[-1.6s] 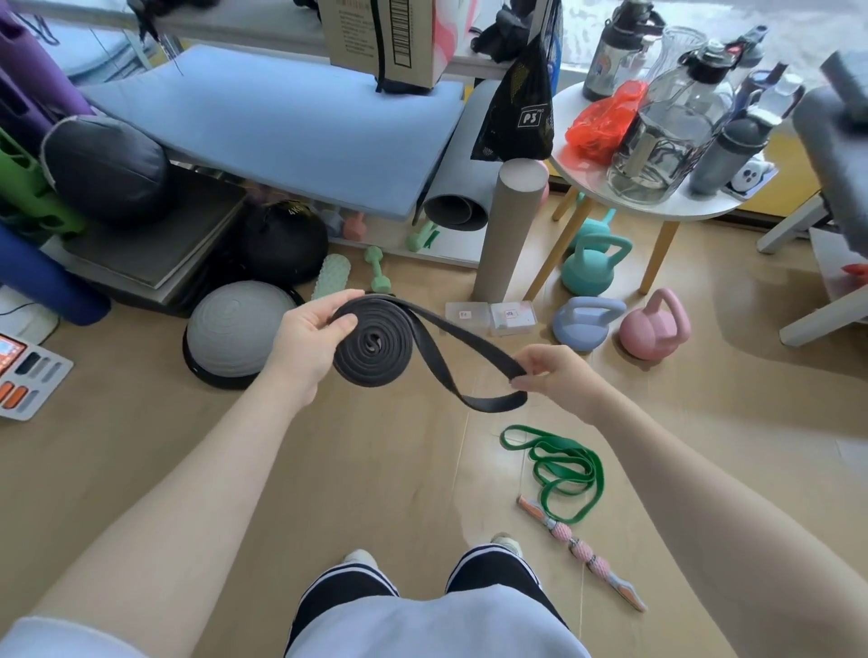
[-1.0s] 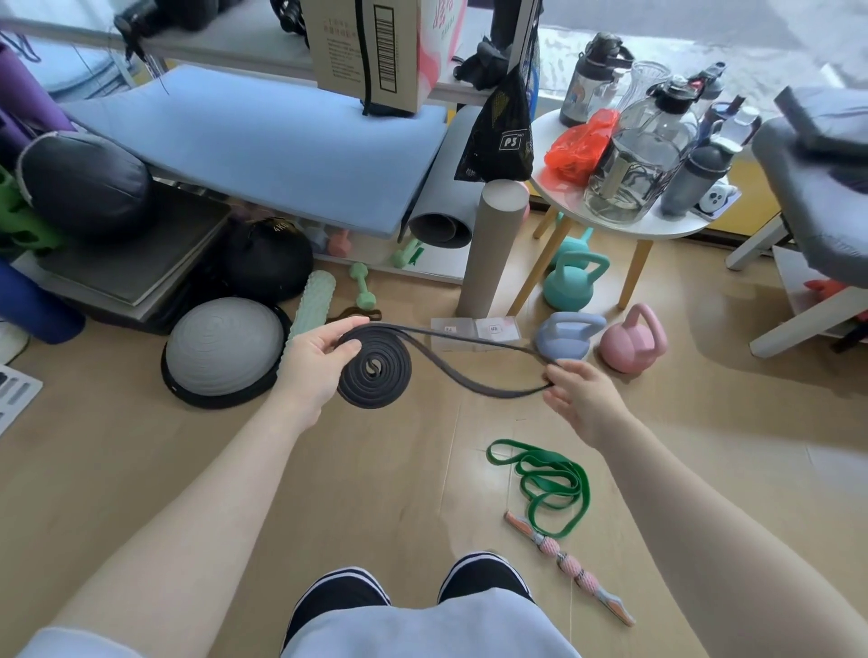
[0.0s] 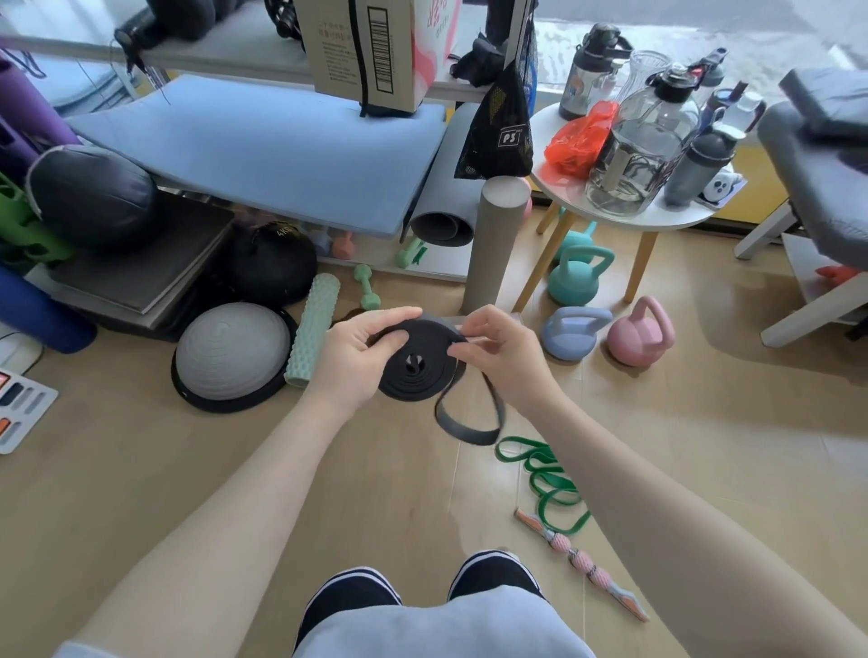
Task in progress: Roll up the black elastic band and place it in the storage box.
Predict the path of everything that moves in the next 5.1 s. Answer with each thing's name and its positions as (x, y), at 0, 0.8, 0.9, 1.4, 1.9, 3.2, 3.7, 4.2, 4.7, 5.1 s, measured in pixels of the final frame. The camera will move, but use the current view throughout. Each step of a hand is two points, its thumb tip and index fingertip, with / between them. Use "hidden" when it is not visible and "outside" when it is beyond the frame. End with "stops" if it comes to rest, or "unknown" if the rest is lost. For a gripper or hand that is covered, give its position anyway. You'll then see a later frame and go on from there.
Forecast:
black elastic band: (416, 362) (451, 389) (451, 388) (446, 367) (459, 385) (492, 390) (554, 362) (508, 301) (443, 313) (443, 349)
left hand: (403, 332)/(422, 306) (445, 375)/(427, 365) (445, 372)/(424, 362) (425, 356)/(401, 359) (454, 373)/(458, 343) (483, 370)/(487, 347) (537, 341)/(537, 325) (503, 287)/(507, 262) (440, 302)/(447, 291) (439, 344)/(440, 332)
right hand: (449, 348)/(462, 336) (458, 358)/(443, 344) (458, 360)/(455, 338) (472, 356)/(477, 344) (470, 355)/(469, 335) (496, 369)/(505, 343) (556, 331)/(557, 304) (513, 275)/(517, 269) (451, 297)/(454, 291) (464, 340)/(464, 331)

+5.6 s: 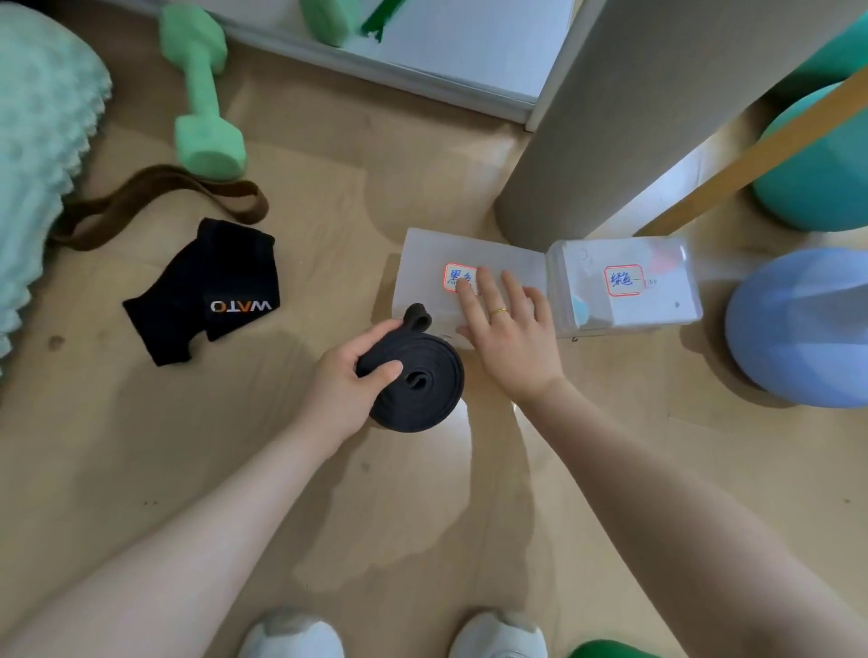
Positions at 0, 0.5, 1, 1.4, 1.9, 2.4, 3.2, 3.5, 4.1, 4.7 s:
black elastic band: (414, 380) (412, 416) (424, 387) (424, 395) (439, 398) (450, 385) (457, 377) (452, 374) (461, 358) (461, 357)
translucent storage box with hinged lid: (461, 285) (459, 341) (470, 324) (462, 339) (475, 312) stops
left hand: (396, 362)/(404, 316) (394, 393)/(401, 345) (417, 358)/(423, 319) (412, 368)/(420, 332) (431, 369)/(442, 330) (441, 360)/(441, 333) (418, 409)/(415, 375) (378, 412)/(415, 391) (453, 391)/(435, 371) (443, 379)/(433, 381)
right hand: (464, 313)/(475, 284) (489, 295)/(512, 297) (511, 271)/(506, 231) (491, 311)/(511, 286) (443, 463)/(452, 333) (444, 440)/(471, 337) (442, 412)/(485, 354) (436, 416)/(480, 373) (459, 419)/(482, 375) (496, 390)/(485, 386)

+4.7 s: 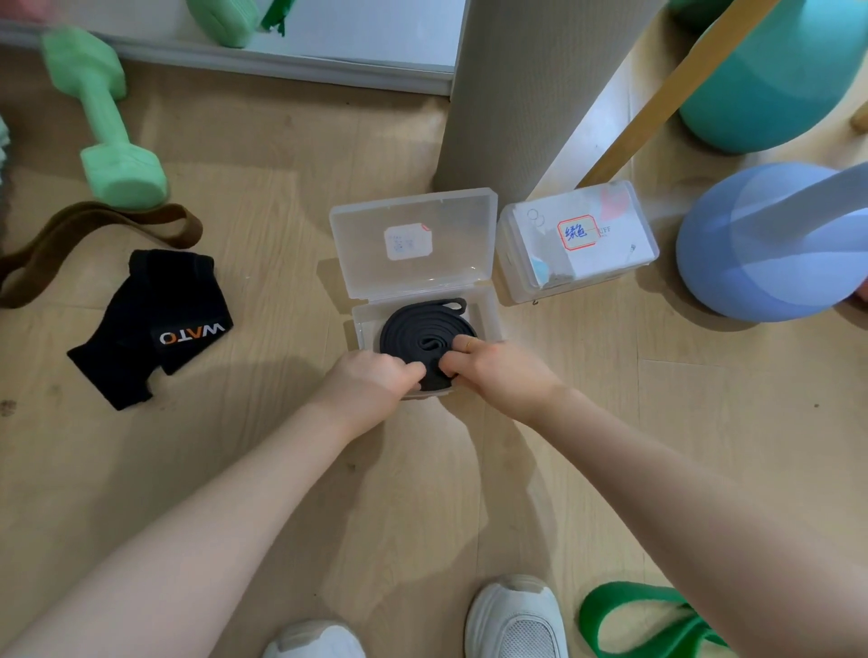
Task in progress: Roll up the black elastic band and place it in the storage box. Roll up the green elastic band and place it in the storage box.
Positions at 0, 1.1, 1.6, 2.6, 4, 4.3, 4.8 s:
green elastic band: (648, 621) (648, 621) (648, 621) outside hidden hidden hidden
left hand: (410, 367)/(402, 371) (423, 372)/(423, 308) outside/(807, 594) outside unknown
right hand: (465, 368)/(454, 366) (538, 431)/(512, 381) outside outside unknown

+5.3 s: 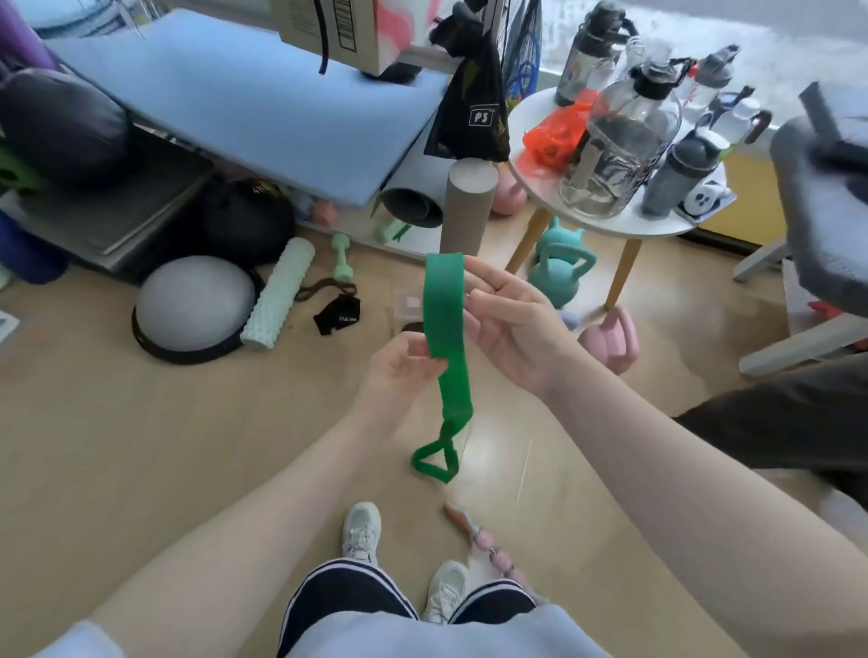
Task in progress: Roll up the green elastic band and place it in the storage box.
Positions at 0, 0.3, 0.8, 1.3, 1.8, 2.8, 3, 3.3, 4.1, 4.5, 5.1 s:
green elastic band: (448, 346) (425, 385) (400, 403) (344, 416) (315, 388) (373, 375) (379, 366) (328, 368) (369, 387) (332, 378) (324, 367)
left hand: (440, 363)/(445, 353) (408, 327)/(414, 326) (294, 333)/(311, 329) (338, 445)/(341, 436) (297, 413)/(300, 404) (350, 374)/(356, 344) (329, 339)/(337, 309) (307, 310)/(326, 312) (337, 364)/(353, 372) (333, 346)/(338, 331) (275, 285)/(284, 270)
right hand: (460, 301)/(437, 265) (458, 349)/(435, 350) (416, 412)/(409, 412) (349, 332)/(338, 335) (353, 313)/(347, 300) (397, 316)/(383, 309) (431, 308)/(417, 302) (423, 307)/(400, 304) (374, 363)/(367, 361) (358, 306)/(345, 334) (318, 317)/(312, 296)

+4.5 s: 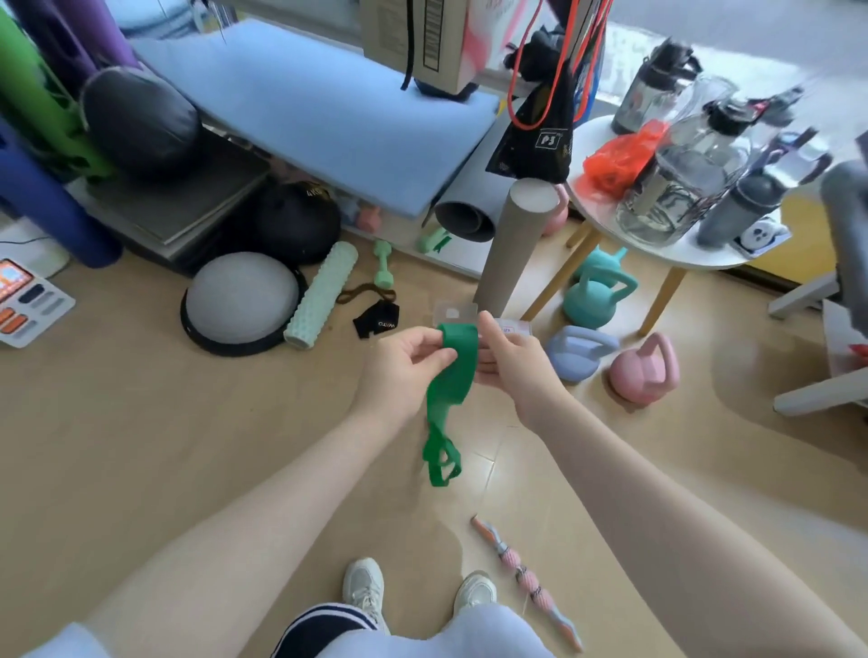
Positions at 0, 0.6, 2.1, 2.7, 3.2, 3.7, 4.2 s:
green elastic band: (450, 380) (476, 365) (222, 118) (400, 387) (456, 431) (475, 444) (473, 450)
left hand: (450, 350)/(460, 337) (433, 290)/(437, 277) (235, 146)/(228, 130) (459, 389)/(451, 383) (508, 440)/(512, 434) (521, 467)/(525, 458) (524, 480)/(522, 468)
right hand: (474, 315)/(453, 340) (468, 323)/(476, 303) (228, 101)/(207, 97) (462, 379)/(458, 373) (519, 439)/(519, 429) (538, 464)/(536, 462) (537, 474)/(534, 471)

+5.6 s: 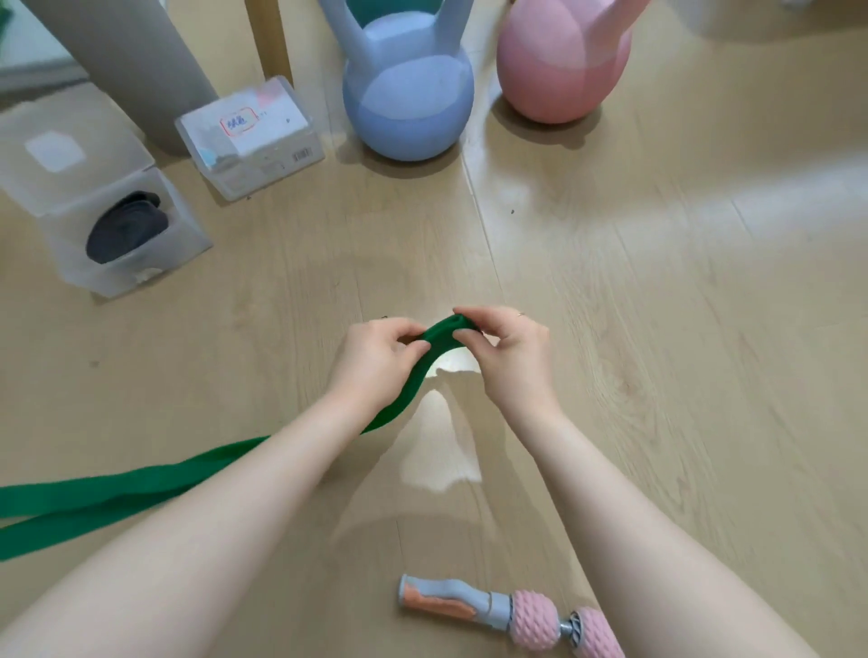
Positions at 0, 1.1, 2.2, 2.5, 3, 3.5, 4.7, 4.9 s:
green elastic band: (231, 461) outside (166, 551) (164, 541) (156, 558) (158, 559) (173, 489) (143, 555)
left hand: (424, 337)/(436, 334) (176, 431)/(192, 426) (152, 463)/(183, 429) (146, 473)/(140, 432) (162, 490)/(99, 411) (134, 485)/(162, 460) (196, 501)/(162, 473) (192, 496)/(162, 484)
right hand: (460, 327)/(455, 307) (185, 436)/(184, 424) (194, 461)/(146, 444) (181, 460)/(181, 420) (170, 465)/(171, 431) (172, 487)/(124, 461) (191, 481)/(178, 446) (189, 498)/(175, 453)

